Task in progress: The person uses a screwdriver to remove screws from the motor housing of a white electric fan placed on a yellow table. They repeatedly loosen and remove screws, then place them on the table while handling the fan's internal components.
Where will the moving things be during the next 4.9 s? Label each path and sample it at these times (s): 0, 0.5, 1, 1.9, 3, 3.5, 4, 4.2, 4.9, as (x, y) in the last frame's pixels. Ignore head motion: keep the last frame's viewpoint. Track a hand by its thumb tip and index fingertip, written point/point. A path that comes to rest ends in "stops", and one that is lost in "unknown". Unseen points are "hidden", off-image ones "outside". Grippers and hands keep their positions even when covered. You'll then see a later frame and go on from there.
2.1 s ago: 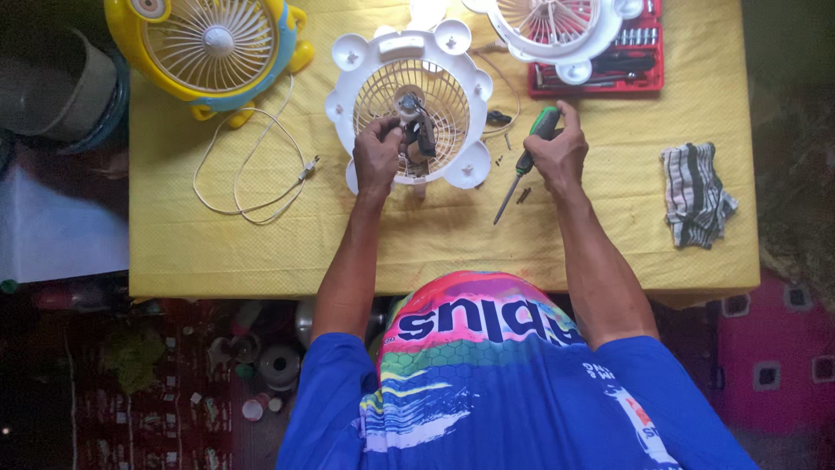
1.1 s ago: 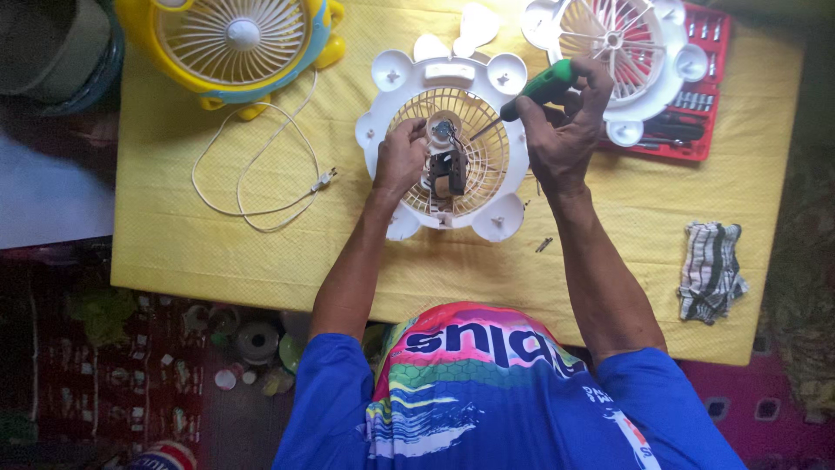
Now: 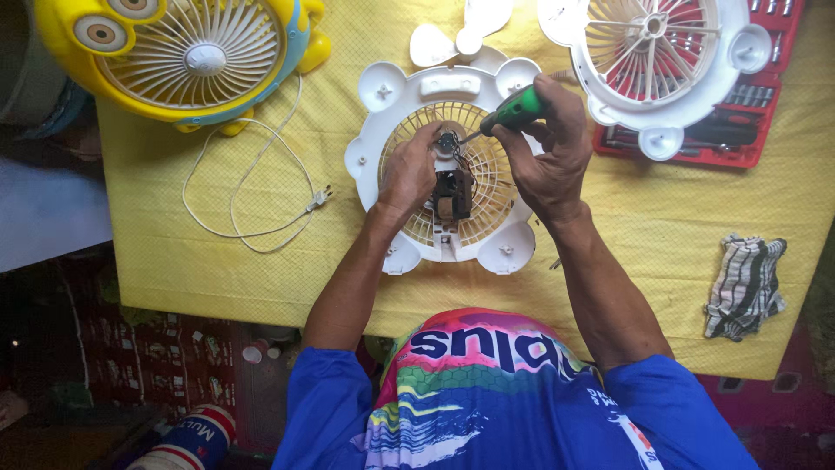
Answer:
green-handled screwdriver: (506, 115) (501, 117) (496, 121) (482, 142) (482, 143) (482, 140) (486, 134) (484, 143) (488, 137)
white fan housing with motor: (449, 174) (449, 175) (450, 174) (452, 171) (456, 163) stops
left hand: (433, 153)/(438, 123) (442, 147)/(460, 133) (448, 150)/(465, 136) (446, 146)/(468, 138) (459, 142)/(475, 136) (455, 145)/(476, 131) (459, 144)/(476, 133) (460, 145)/(476, 132) (452, 135)/(473, 123)
right hand: (493, 128)/(534, 80) (490, 132)/(527, 87) (485, 135)/(518, 92) (468, 157)/(482, 120) (467, 151)/(472, 112) (468, 149)/(469, 111) (475, 143)/(472, 105) (478, 147)/(467, 116) (474, 148)/(477, 111)

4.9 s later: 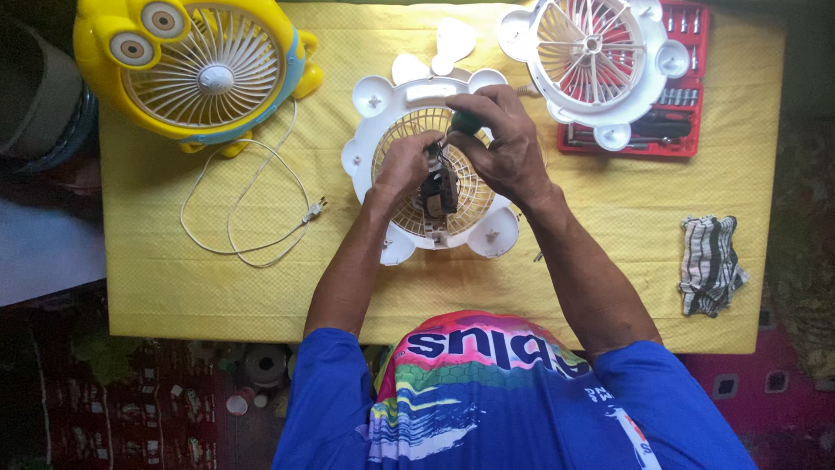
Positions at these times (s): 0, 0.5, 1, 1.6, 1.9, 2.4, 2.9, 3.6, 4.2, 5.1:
green-handled screwdriver: (462, 124) (460, 128) (460, 124) (460, 122) (461, 120) (460, 124) (470, 122) (467, 128) (467, 127) (490, 122)
right hand: (451, 137)/(451, 101) (449, 142)/(445, 107) (455, 131)/(446, 100) (454, 135)/(451, 100) (458, 130)/(451, 97) (458, 136)/(451, 101) (459, 133)/(457, 97) (462, 144)/(467, 102) (466, 136)/(464, 97) (490, 127)/(505, 88)

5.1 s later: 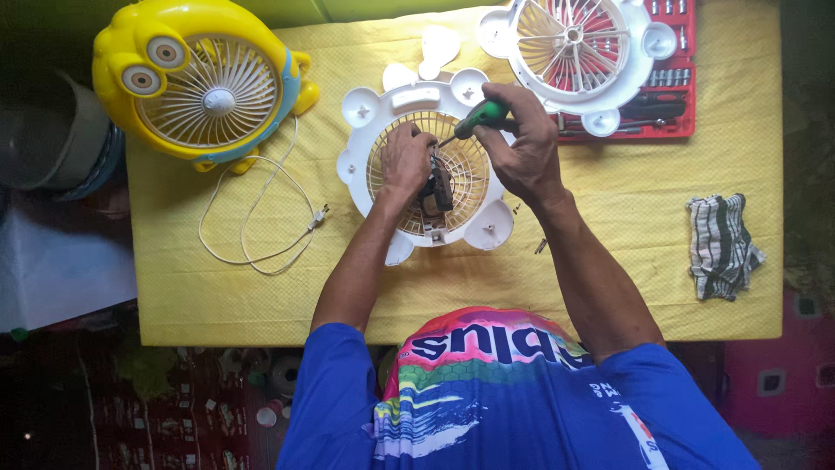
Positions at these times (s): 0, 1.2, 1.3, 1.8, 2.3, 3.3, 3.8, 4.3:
left hand: (432, 152)/(435, 145) (423, 160)/(428, 130) (424, 158)/(430, 129) (423, 158)/(430, 129) (422, 151)/(433, 141) stops

